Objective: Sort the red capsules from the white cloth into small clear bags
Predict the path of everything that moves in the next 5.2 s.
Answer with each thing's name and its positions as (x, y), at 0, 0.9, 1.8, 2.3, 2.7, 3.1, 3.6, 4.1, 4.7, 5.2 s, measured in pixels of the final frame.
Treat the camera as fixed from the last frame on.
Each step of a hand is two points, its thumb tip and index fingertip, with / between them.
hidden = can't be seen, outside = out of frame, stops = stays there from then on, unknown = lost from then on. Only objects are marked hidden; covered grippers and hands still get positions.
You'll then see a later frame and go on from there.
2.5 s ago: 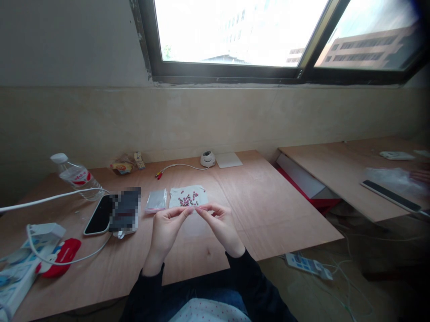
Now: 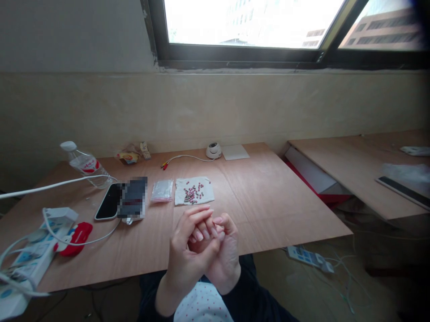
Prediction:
left hand: (217, 235)/(213, 215) (233, 261)/(222, 223) (235, 265)/(222, 224) (228, 259)/(221, 228) (227, 263)/(225, 237) (219, 255)/(224, 235) (218, 255)/(224, 232) (216, 253)/(222, 232) (217, 253)/(224, 232) (220, 256)/(224, 232)
right hand: (214, 218)/(218, 236) (231, 232)/(230, 256) (231, 236)/(230, 250) (232, 249)/(232, 241) (232, 247)/(234, 248) (229, 250)/(234, 253) (228, 252)/(234, 251) (230, 252)/(235, 255) (230, 249)/(236, 250) (230, 249)/(235, 251)

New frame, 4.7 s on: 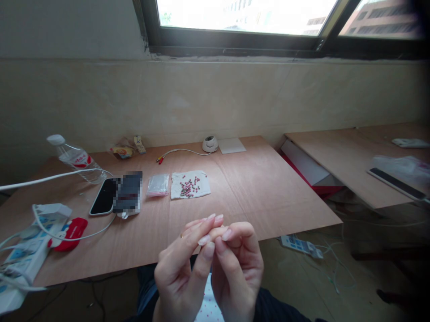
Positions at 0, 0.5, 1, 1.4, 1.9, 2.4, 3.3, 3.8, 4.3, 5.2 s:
left hand: (209, 246)/(216, 225) (212, 249)/(216, 226) (207, 247)/(214, 226) (207, 246)/(214, 227) (207, 246)/(208, 227) (218, 251)/(201, 212) (213, 250)/(210, 228) (208, 245)/(208, 227) (207, 244)/(206, 225) (205, 249)/(206, 230)
right hand: (222, 242)/(228, 243) (222, 242)/(227, 244) (221, 245)/(225, 245) (218, 242)/(223, 245) (216, 241)/(219, 242) (223, 241)/(227, 236) (220, 241)/(240, 222) (219, 239)/(235, 218) (217, 242)/(235, 221) (213, 245)/(233, 231)

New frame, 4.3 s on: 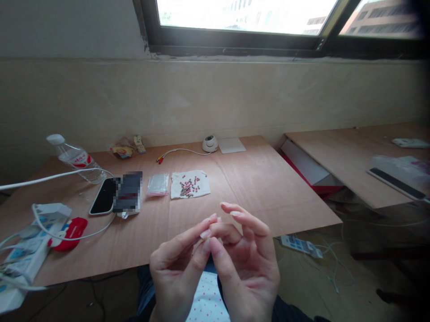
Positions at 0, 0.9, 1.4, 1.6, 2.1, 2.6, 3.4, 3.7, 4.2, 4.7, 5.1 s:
right hand: (217, 241)/(235, 220) (213, 244)/(233, 230) (216, 247)/(228, 249) (216, 247)/(227, 255) (216, 246)/(230, 263) (217, 248)/(231, 264) (216, 244)/(230, 263) (215, 247)/(228, 264) stops

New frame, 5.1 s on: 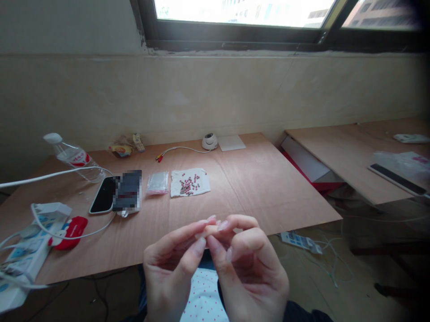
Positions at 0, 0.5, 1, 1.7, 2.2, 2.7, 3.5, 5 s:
left hand: (202, 242)/(202, 228) (203, 236)/(202, 226) (204, 240)/(202, 225) (204, 245)/(205, 224) (206, 243)/(209, 227) (204, 242)/(207, 231) (163, 191)/(164, 189) (158, 190)/(159, 189)
right hand: (216, 245)/(224, 265) (215, 244)/(224, 267) (214, 246)/(232, 264) (215, 243)/(231, 262) (218, 244)/(230, 252) (215, 246)/(227, 251) (193, 234)/(187, 236) (184, 244)/(175, 248)

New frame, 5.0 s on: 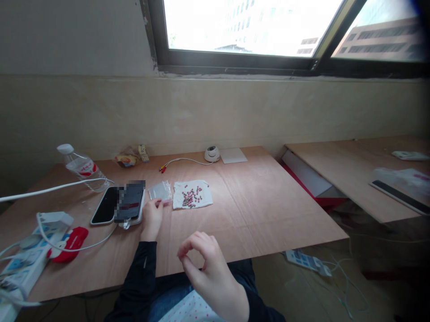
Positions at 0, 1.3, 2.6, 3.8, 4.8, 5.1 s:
small clear zip bag: hidden hidden (197, 204) (191, 203) (186, 191) (182, 160)
right hand: (189, 258)/(181, 263) (188, 261)/(181, 263) (203, 214)/(196, 218) (204, 215)/(200, 209) (192, 190)/(190, 189) (199, 183)/(198, 179)

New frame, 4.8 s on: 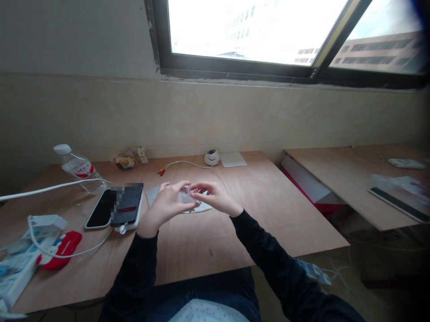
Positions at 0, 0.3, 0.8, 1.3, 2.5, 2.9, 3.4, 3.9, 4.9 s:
small clear zip bag: (186, 196) (184, 164) (178, 176) (185, 190) (183, 193) stops
left hand: (198, 203)/(195, 188) (190, 171)/(189, 160) (187, 178)/(183, 170) (197, 190)/(192, 181) (193, 192)/(188, 184) (187, 188)/(182, 182) (187, 190)/(182, 183) (187, 190)/(183, 182) (189, 192)/(185, 184)
right hand: (193, 195)/(190, 193) (200, 187)/(199, 183) (199, 195)/(198, 193) (193, 181)/(192, 182) (194, 178)/(194, 179) (199, 192)/(198, 190) (195, 183)/(195, 185) (194, 189)/(193, 187) (189, 180)/(190, 181)

